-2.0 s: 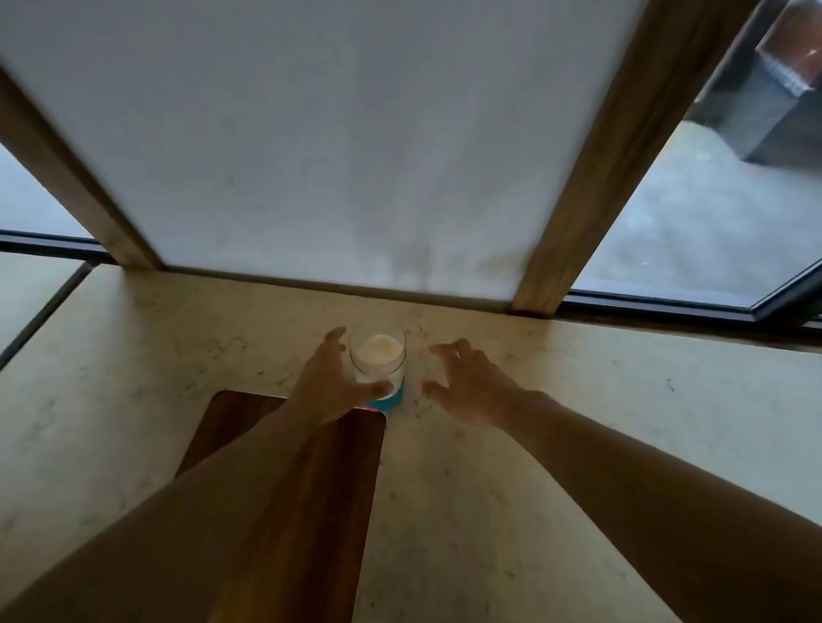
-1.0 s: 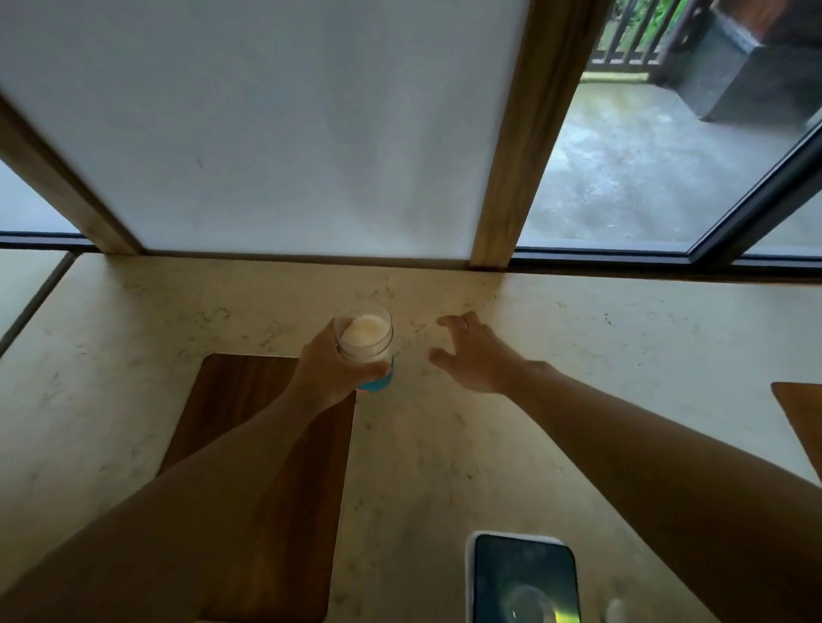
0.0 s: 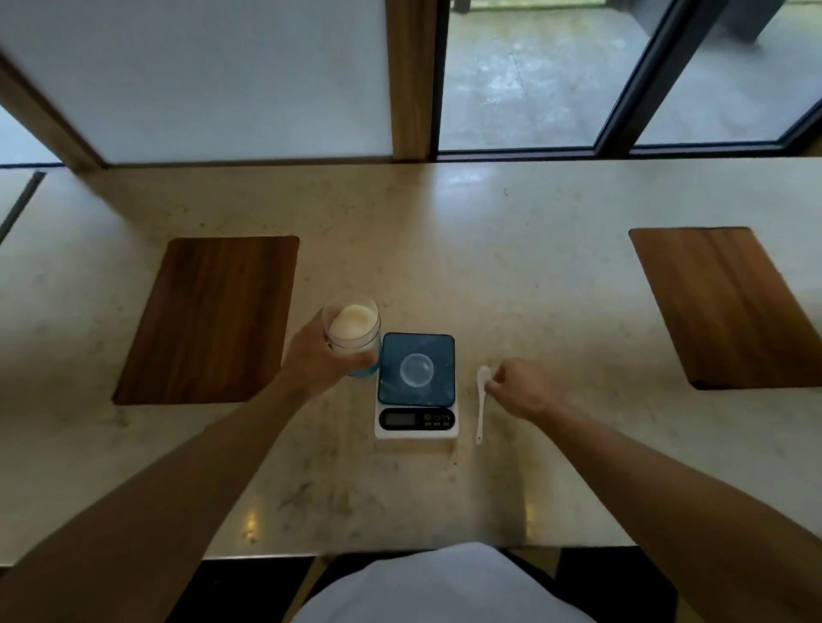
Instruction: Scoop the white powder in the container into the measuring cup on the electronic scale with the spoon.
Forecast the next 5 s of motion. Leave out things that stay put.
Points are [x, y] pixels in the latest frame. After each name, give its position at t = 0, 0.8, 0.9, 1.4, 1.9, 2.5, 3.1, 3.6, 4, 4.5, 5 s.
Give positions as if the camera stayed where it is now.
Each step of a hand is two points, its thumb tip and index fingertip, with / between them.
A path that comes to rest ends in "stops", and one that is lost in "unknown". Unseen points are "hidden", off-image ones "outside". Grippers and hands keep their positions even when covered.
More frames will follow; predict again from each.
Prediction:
clear powder container with teal base: [353, 334] [355, 363] [353, 362] [346, 354] [349, 350] [358, 350] [363, 349] [365, 342] [364, 342] [343, 350] [341, 358]
white plastic spoon: [482, 401] [482, 401] [481, 396] [450, 334] [393, 338] [388, 346] [393, 353] [396, 343] [401, 329] [436, 346] [443, 373]
left hand: [380, 354]/[360, 309] [382, 388]/[359, 337] [379, 388]/[355, 337] [371, 379]/[346, 326] [369, 379]/[348, 327] [370, 381]/[349, 325] [376, 379]/[356, 323] [382, 368]/[361, 322] [380, 368]/[360, 323] [364, 379]/[339, 336] [364, 388]/[339, 342]
right hand: [490, 382]/[503, 401] [478, 431]/[489, 442] [477, 428]/[487, 442] [472, 348]/[470, 355] [423, 340]/[423, 346] [405, 336]/[413, 355] [406, 342]/[409, 363] [419, 333]/[413, 347] [432, 321]/[426, 333] [465, 342]/[460, 358] [466, 367]/[462, 382]

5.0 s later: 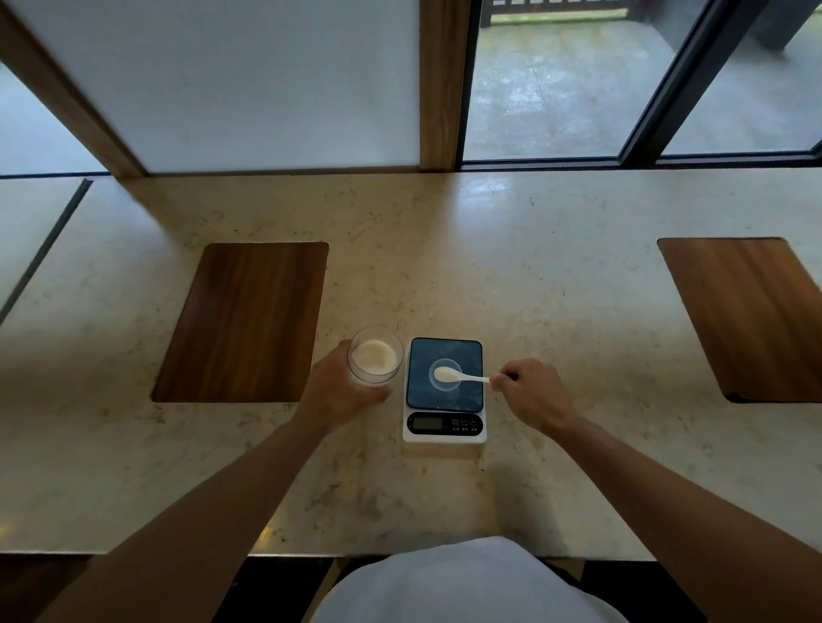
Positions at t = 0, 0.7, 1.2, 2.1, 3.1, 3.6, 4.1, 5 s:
clear powder container with teal base: [374, 360] [377, 359] [384, 359] [386, 358] [402, 365] [403, 368] [405, 364] [397, 356]
white plastic spoon: [470, 378] [469, 375] [476, 370] [460, 340] [426, 364] [426, 368] [431, 363] [451, 343]
left hand: [396, 390]/[372, 344] [395, 389]/[374, 343] [401, 387]/[379, 342] [406, 385]/[382, 341] [414, 395]/[398, 344] [413, 398]/[399, 344] [418, 397]/[400, 340] [413, 383]/[392, 333]
right hand: [496, 372]/[492, 386] [486, 366]/[489, 382] [491, 366]/[494, 381] [487, 348]/[490, 352] [442, 362]/[443, 367] [442, 357]/[443, 377] [447, 352]/[443, 364] [486, 336]/[480, 352]

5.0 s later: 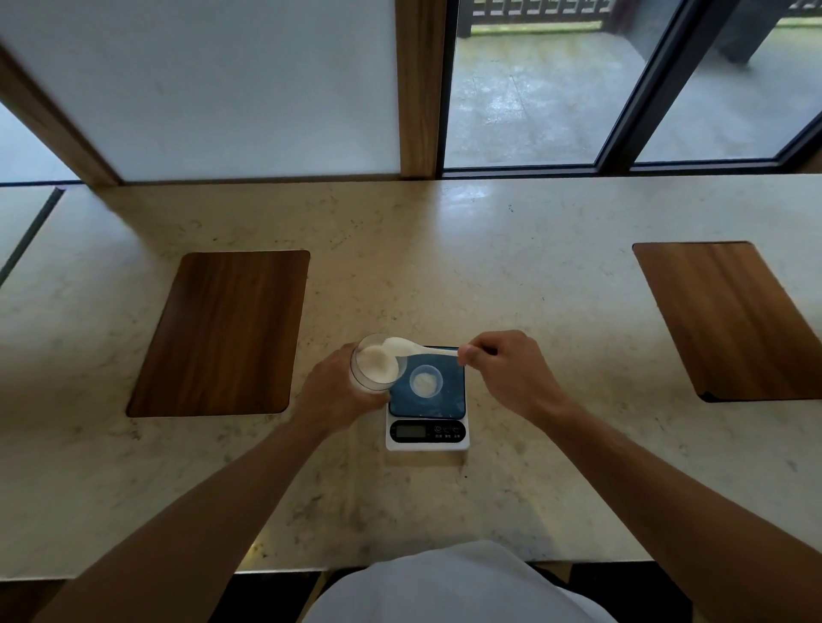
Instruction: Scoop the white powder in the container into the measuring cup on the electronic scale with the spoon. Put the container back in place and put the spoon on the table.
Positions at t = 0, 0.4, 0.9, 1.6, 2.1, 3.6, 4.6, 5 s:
clear powder container with teal base: [378, 365] [360, 371] [360, 374] [364, 372] [369, 371] [362, 355] [314, 254] [302, 217]
white plastic spoon: [430, 351] [445, 361] [454, 381] [452, 380] [455, 380] [435, 341] [375, 258] [358, 243]
left hand: [394, 391]/[372, 342] [379, 399]/[355, 352] [380, 405]/[355, 356] [380, 404]/[358, 355] [387, 403]/[364, 353] [383, 381]/[358, 342] [334, 268]/[310, 240] [322, 228]/[295, 209]
right hand: [465, 344]/[459, 359] [476, 355]/[470, 371] [480, 376]/[476, 388] [472, 371]/[472, 382] [473, 368]/[474, 381] [460, 350]/[452, 360] [383, 275]/[377, 277] [366, 257]/[361, 260]

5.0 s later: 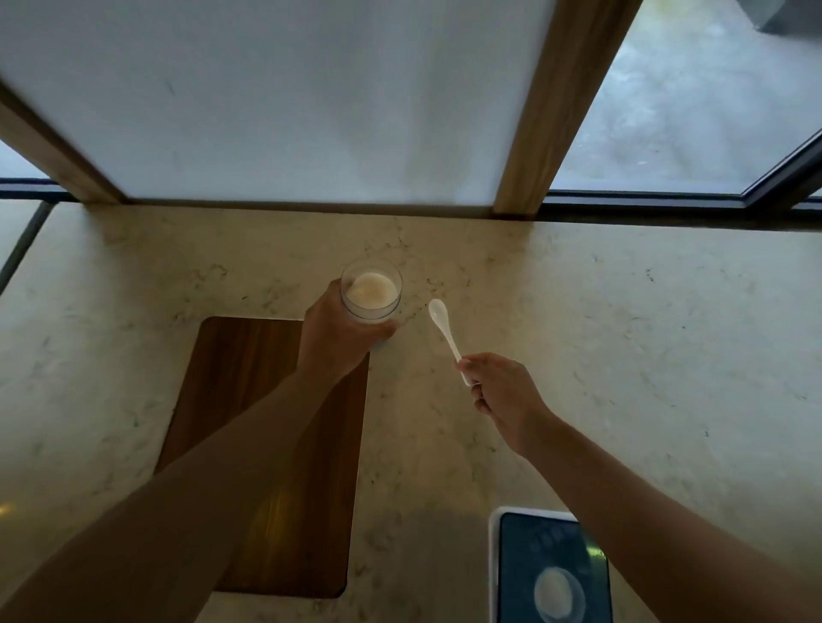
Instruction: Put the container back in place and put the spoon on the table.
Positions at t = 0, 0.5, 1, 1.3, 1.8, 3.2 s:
clear powder container with teal base: [371, 298] [359, 272] stops
white plastic spoon: [451, 342] [437, 307] [434, 306] [449, 313] [522, 395] [642, 622]
left hand: [402, 323]/[361, 283] [390, 283]/[351, 251] [393, 288]/[331, 241] [392, 305]/[317, 252] [459, 412]/[376, 336] outside/[467, 576]
right hand: [462, 366]/[454, 369] [449, 330]/[441, 332] [446, 330]/[437, 330] [462, 340]/[453, 340] [533, 425]/[523, 425] outside

